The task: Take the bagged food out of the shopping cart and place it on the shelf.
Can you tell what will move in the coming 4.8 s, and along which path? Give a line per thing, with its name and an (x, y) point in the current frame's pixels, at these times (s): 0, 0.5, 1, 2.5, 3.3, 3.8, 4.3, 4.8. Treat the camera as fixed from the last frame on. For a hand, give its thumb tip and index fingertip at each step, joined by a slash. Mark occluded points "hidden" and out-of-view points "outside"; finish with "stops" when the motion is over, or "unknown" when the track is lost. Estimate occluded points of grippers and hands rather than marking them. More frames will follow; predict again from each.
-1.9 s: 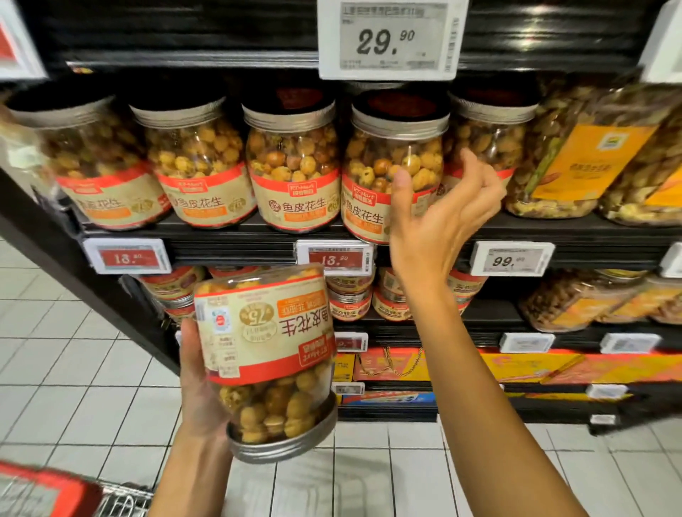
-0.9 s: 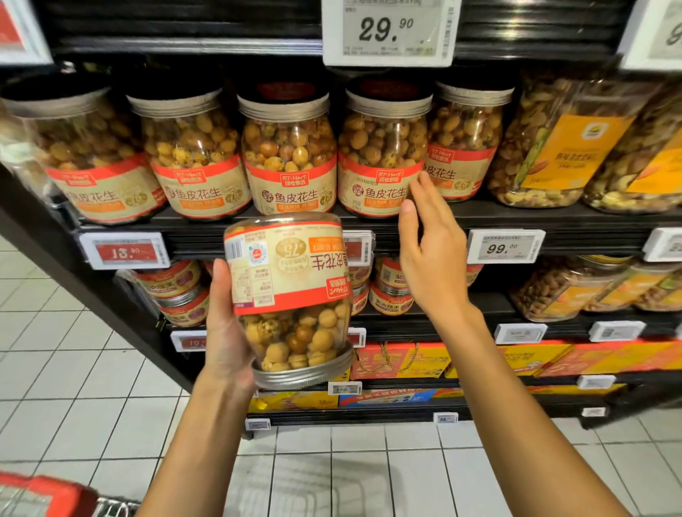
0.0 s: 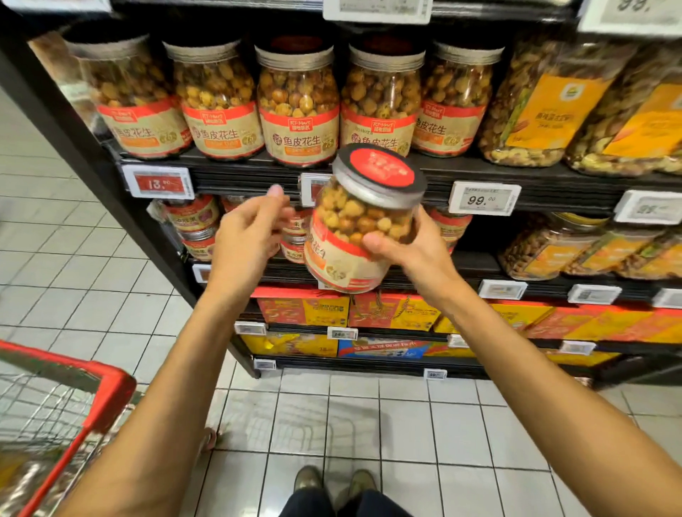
large jar of coated peanuts: (360, 221) (335, 210) (292, 149) (289, 110) stops
left hand: (282, 181)/(300, 202) (323, 184)/(334, 203) (235, 151)/(241, 134) (155, 342)/(163, 326) outside outside outside outside
right hand: (359, 250)/(370, 197) (362, 188)/(375, 180) (330, 187)/(336, 150) (240, 308)/(228, 310) outside outside outside outside

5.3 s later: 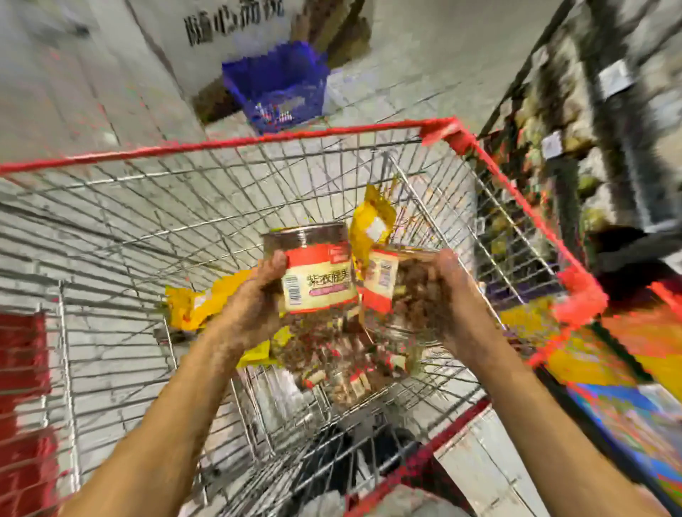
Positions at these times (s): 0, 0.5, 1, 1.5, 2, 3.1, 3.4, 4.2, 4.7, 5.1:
small red-labelled cashew jar: (311, 269) outside outside outside outside outside outside outside outside outside
small red-labelled cashew jar: (405, 293) outside outside outside outside outside outside outside outside outside
left hand: (285, 273)/(325, 256) outside outside outside outside outside outside outside outside outside
right hand: (431, 254)/(393, 263) outside outside outside outside outside outside outside outside outside

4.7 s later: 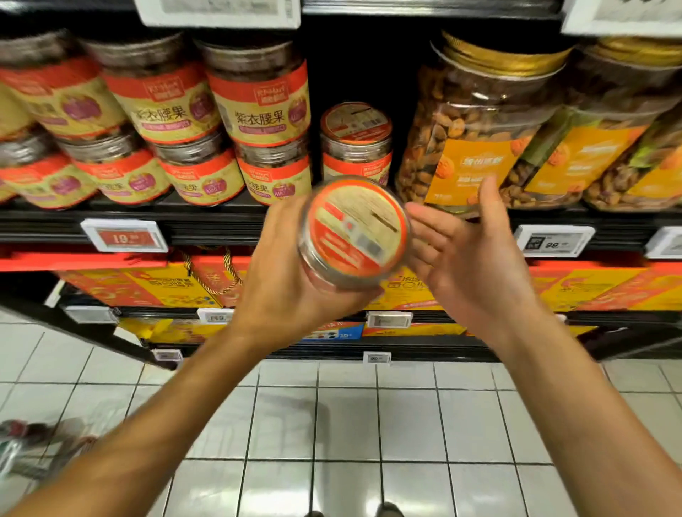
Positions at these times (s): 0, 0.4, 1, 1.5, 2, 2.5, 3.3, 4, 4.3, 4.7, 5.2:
small red-labelled cashew jar: (356, 144) (356, 144) (356, 144) (356, 144) (356, 144) (352, 167) (356, 173) stops
small red-labelled cashew jar: (354, 235) (332, 199) (359, 93) (367, 87) (357, 89) (359, 98) stops
left hand: (380, 280)/(348, 204) (234, 168)/(312, 161) (293, 107)/(323, 89) (318, 129)/(331, 97) (324, 144)/(326, 106) (316, 158)/(308, 120) (321, 155)/(323, 129) outside unknown
right hand: (470, 187)/(393, 210) (409, 214)/(388, 178) (409, 124)/(396, 99) (382, 120)/(381, 112) (387, 128)/(381, 118) (392, 160)/(389, 135) (394, 151)/(382, 137) (218, 429)/(152, 473) unknown

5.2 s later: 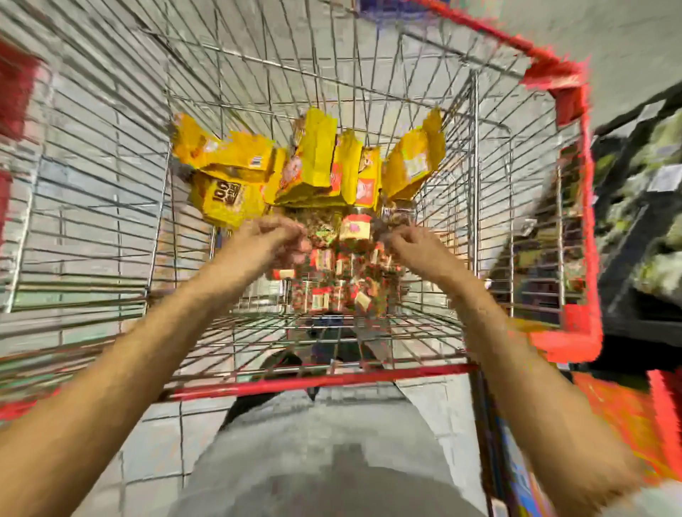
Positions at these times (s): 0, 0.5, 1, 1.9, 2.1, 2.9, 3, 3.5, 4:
small red-labelled cashew jar: (309, 297) (309, 297) (301, 294) (581, 317) outside outside outside outside outside
small red-labelled cashew jar: (369, 297) (359, 290) (364, 299) outside outside outside outside outside outside
left hand: (295, 230)/(304, 234) (282, 283)/(284, 283) (316, 286)/(297, 293) (579, 301)/(564, 273) outside outside outside outside outside
right hand: (384, 239)/(384, 252) (333, 294)/(364, 292) (354, 294)/(372, 289) outside/(661, 398) outside outside outside outside outside

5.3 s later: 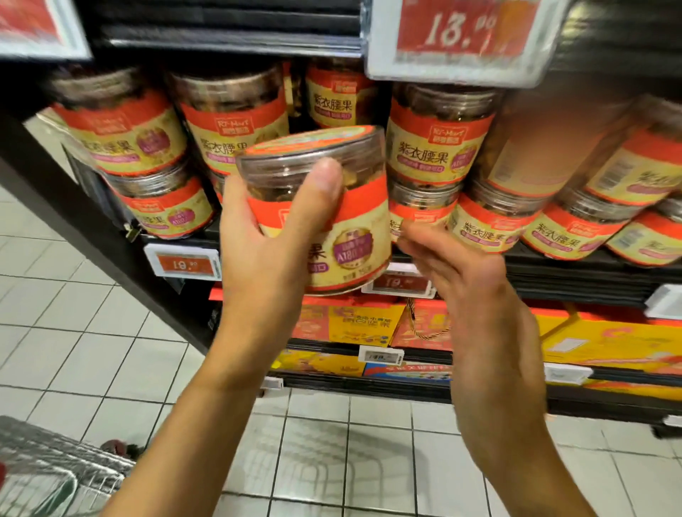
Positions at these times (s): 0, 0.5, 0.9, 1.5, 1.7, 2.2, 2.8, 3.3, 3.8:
small red-labelled cashew jar: (320, 211) (336, 141) (333, 139) (326, 135) stops
left hand: (329, 174)/(305, 146) (248, 105)/(300, 116) (293, 183)/(291, 143) (184, 430)/(216, 415) unknown
right hand: (439, 244)/(400, 220) (401, 201)/(377, 163) (389, 187)/(354, 189) (379, 369)/(316, 324) unknown

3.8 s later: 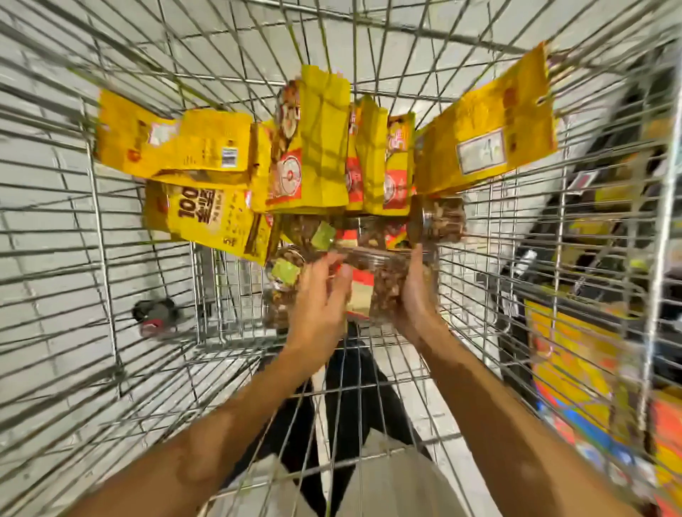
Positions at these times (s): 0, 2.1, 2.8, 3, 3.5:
small red-labelled cashew jar: (320, 279) outside outside outside outside
small red-labelled cashew jar: (378, 286) outside outside outside outside
right hand: (415, 245)/(371, 260) outside outside outside outside

